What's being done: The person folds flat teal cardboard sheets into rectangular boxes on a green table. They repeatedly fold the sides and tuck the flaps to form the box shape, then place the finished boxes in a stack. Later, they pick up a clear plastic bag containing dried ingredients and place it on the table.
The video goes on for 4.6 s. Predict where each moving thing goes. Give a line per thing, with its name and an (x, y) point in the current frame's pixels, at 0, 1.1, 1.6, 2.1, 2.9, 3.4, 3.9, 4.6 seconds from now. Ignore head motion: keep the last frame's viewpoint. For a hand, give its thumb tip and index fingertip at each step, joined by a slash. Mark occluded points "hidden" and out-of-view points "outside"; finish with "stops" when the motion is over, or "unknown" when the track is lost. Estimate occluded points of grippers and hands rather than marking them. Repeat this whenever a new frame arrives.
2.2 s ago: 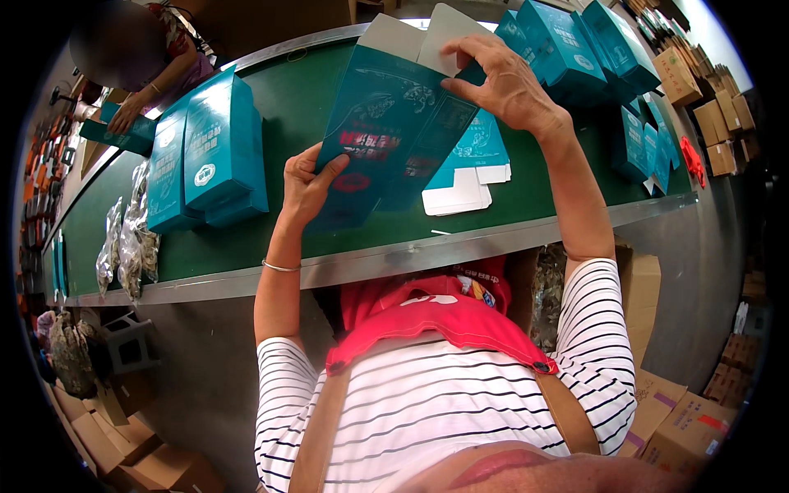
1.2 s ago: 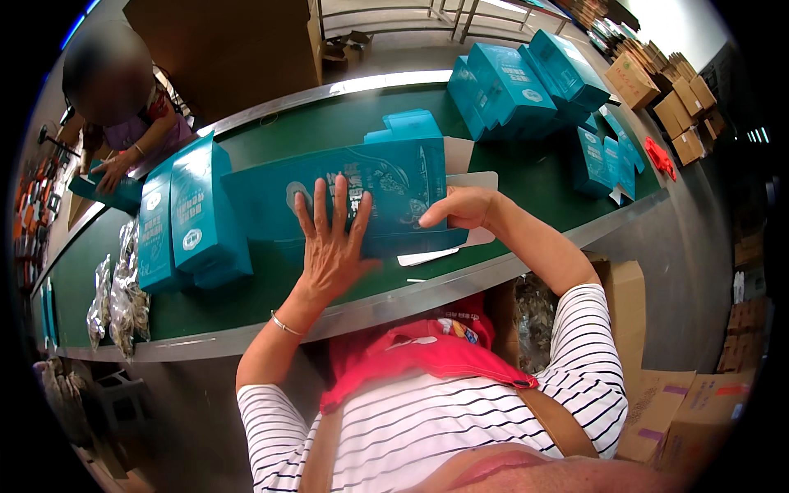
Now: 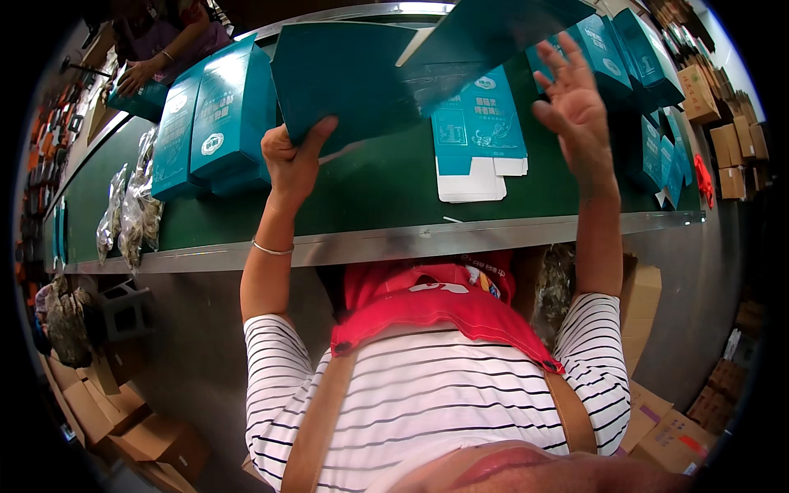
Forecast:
teal cardboard box: (394, 74) (383, 110) (381, 130) (392, 143) (402, 144) (320, 104) (167, 125) (173, 115)
left hand: (332, 123)/(334, 124) (354, 122)/(322, 72) (360, 145)/(348, 116) (373, 162)/(321, 105) (385, 171)/(351, 122) (314, 188)/(270, 136) (166, 182)/(139, 165) (427, 161)/(422, 131)
right hand: (542, 102)/(553, 42) (408, 127)/(422, 65) (407, 96)/(406, 57) (412, 108)/(415, 92) (428, 100)/(412, 88) (467, 145)/(452, 109) (503, 165)/(505, 143) (515, 152)/(516, 134)

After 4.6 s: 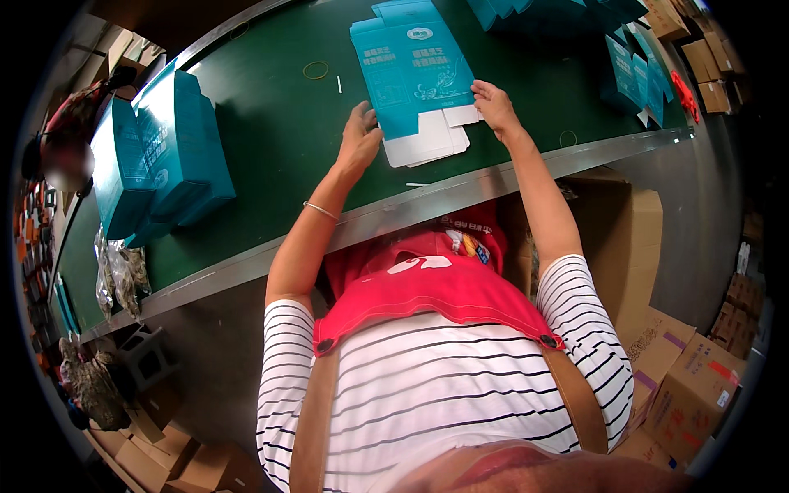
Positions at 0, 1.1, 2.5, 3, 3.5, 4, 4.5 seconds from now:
teal cardboard box: (414, 76) (310, 44) (311, 85) (297, 57) (306, 73) (313, 77) (313, 92)
left hand: (381, 131)/(370, 101) (308, 123)/(307, 98) (356, 155)/(329, 78) (262, 123)/(255, 115) (278, 110)/(273, 97) (322, 101)/(210, 66) (276, 115)/(283, 92)
right hand: (478, 100)/(475, 82) (385, 69)/(376, 16) (415, 135)/(375, 105) (529, 5)/outside (382, 83)/(367, 79) (364, 81)/(363, 38) (365, 58)/(350, 47)

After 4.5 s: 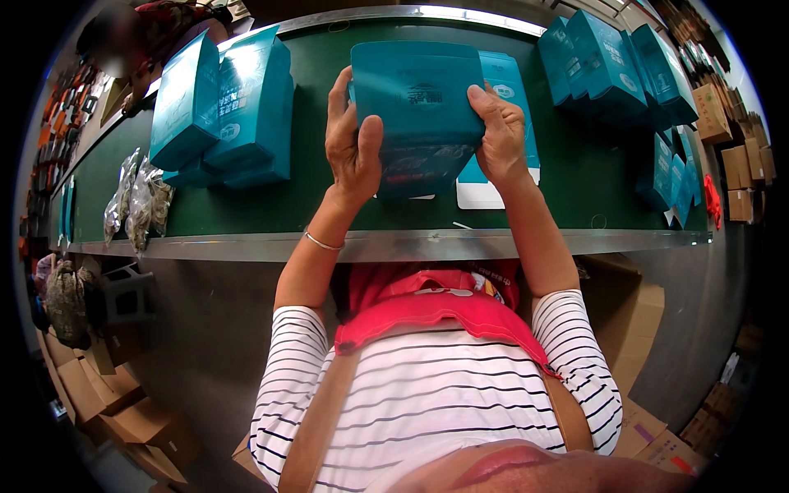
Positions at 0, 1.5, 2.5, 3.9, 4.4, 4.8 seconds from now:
teal cardboard box: (417, 113) (441, 152) (198, 82) (230, 94) stops
teal cardboard box: (508, 123) (508, 123) (508, 123) (491, 128) (489, 136) (532, 63)
left hand: (381, 120)/(386, 103) (413, 167)/(400, 124) (202, 126)/(145, 116) (450, 155)/(445, 134) (445, 136)/(442, 128) (439, 125)/(443, 74)
right hand: (464, 100)/(451, 85) (458, 110)/(450, 93) (446, 170)/(443, 144) (537, 164)/(535, 144) (546, 156)/(541, 138) (534, 135)/(533, 116)

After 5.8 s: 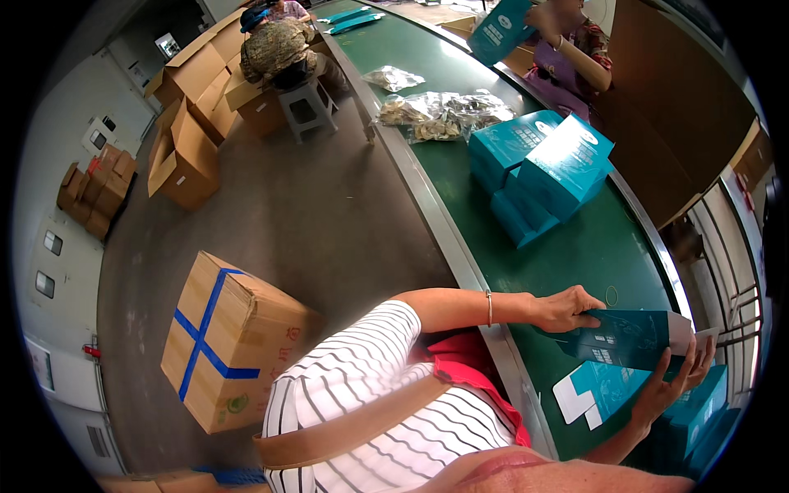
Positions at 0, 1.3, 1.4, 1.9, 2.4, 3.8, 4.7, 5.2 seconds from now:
teal cardboard box: (629, 338) (615, 337) (615, 331) (631, 332) (622, 324) (626, 317) (616, 327) (613, 339)
left hand: (598, 322)/(602, 320) (557, 371)/(619, 327) (560, 365)/(619, 330) (588, 300)/(604, 304) (594, 313)/(598, 314) (612, 300)/(617, 295) (605, 328)/(627, 279) (606, 322)/(617, 294)
right hand: (674, 350)/(692, 332) (628, 373)/(625, 371) (621, 383)/(618, 364) (683, 415)/(678, 379) (648, 360)/(644, 346) (646, 340)/(638, 333) (645, 327)/(644, 323) (644, 334)/(644, 325)

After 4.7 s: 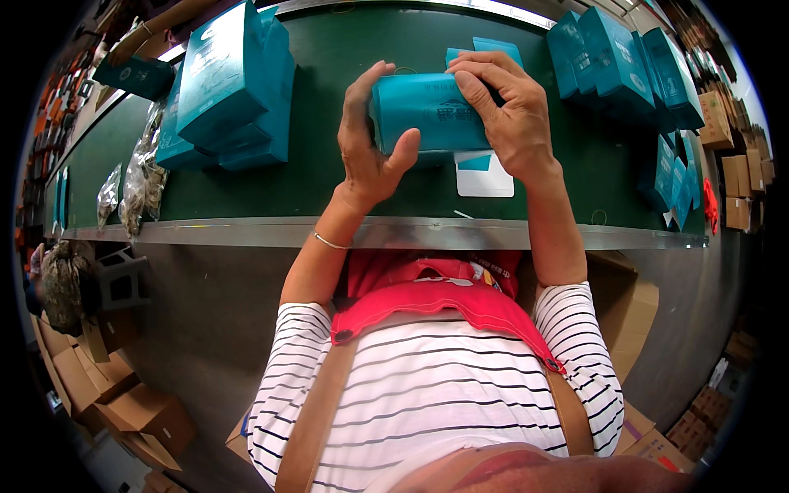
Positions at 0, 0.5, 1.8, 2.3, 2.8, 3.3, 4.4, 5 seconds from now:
teal cardboard box: (429, 116) (444, 127) (312, 51) (126, 127) (164, 105) stops
teal cardboard box: (483, 160) (483, 160) (483, 160) (483, 160) (483, 160) (492, 112) (612, 90) (536, 128)
left hand: (421, 130)/(380, 69) (412, 127)/(387, 93) (334, 181)/(325, 163) (155, 167)/(115, 155) (168, 169)/(142, 157) (429, 136)/(422, 119) (459, 146)/(456, 109) (438, 118)/(441, 108)
right hand: (460, 81)/(456, 75) (471, 84)/(463, 73) (365, 289)/(343, 290) (430, 146)/(420, 133) (529, 157)/(549, 137) (512, 148)/(528, 134) (515, 108)/(543, 49) (544, 117)/(537, 95)

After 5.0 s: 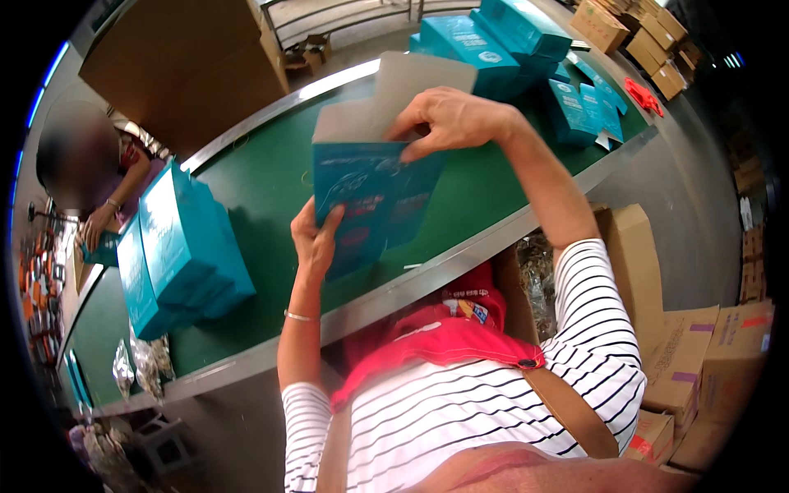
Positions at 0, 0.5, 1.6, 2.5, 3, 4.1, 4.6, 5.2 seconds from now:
teal cardboard box: (376, 185) (382, 164) (361, 167) (339, 168) (330, 184) (339, 205) (340, 207) (367, 166)
left hand: (340, 206)/(339, 196) (375, 203)/(321, 160) (341, 221)/(346, 214) (338, 200)/(257, 158) (298, 210)/(313, 213) (320, 232)/(282, 195) (315, 234)/(302, 203) (379, 261)/(323, 220)
right hand: (407, 158)/(395, 142) (418, 151)/(425, 131) (401, 126)/(392, 108) (371, 169)/(363, 124) (365, 158)/(352, 151) (339, 168)/(337, 150) (352, 159)/(343, 151) (423, 177)/(399, 173)

